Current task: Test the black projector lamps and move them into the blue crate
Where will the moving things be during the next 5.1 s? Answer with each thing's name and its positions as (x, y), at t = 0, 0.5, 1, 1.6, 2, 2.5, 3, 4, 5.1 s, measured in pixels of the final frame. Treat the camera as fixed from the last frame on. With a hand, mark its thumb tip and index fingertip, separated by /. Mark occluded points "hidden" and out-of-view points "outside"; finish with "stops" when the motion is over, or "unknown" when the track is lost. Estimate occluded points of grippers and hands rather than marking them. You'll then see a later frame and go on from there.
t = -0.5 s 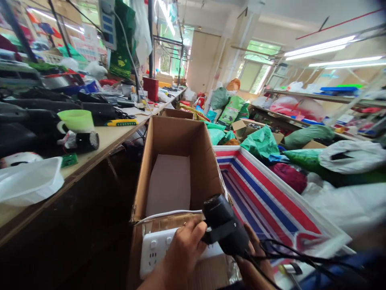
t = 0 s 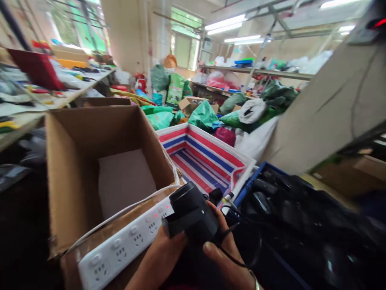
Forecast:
black projector lamp with cord: (193, 214) (212, 220) (221, 236) (229, 227) (235, 220) (238, 219) (242, 218) (243, 220) (229, 213)
small yellow-tipped mallet: (232, 205) (232, 205) (235, 205) (236, 206) (249, 204) (272, 208) (304, 202) (319, 205) (237, 208)
left hand: (192, 226)/(196, 220) (208, 230)/(209, 217) (217, 242)/(215, 228) (230, 231)/(226, 224) (242, 228)/(233, 224) unknown
right hand: (209, 248)/(211, 205) (270, 289)/(263, 279) (243, 204)/(243, 205) (252, 226)/(256, 228) (265, 222)/(260, 216) (287, 240)/(280, 223) (291, 240)/(285, 222) (300, 244)/(297, 223) (252, 228)/(247, 218)

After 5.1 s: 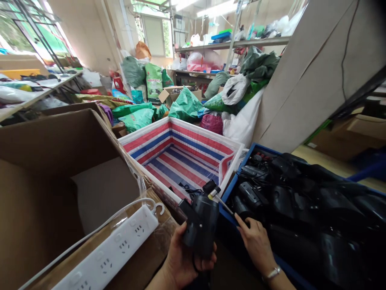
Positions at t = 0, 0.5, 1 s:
black projector lamp with cord: (201, 226) (215, 237) (229, 267)
left hand: (188, 223)/(213, 238) (228, 259)/(206, 222) (223, 279)/(214, 241)
right hand: (240, 226)/(235, 214) (230, 266)/(235, 220) (270, 256)/(242, 224)

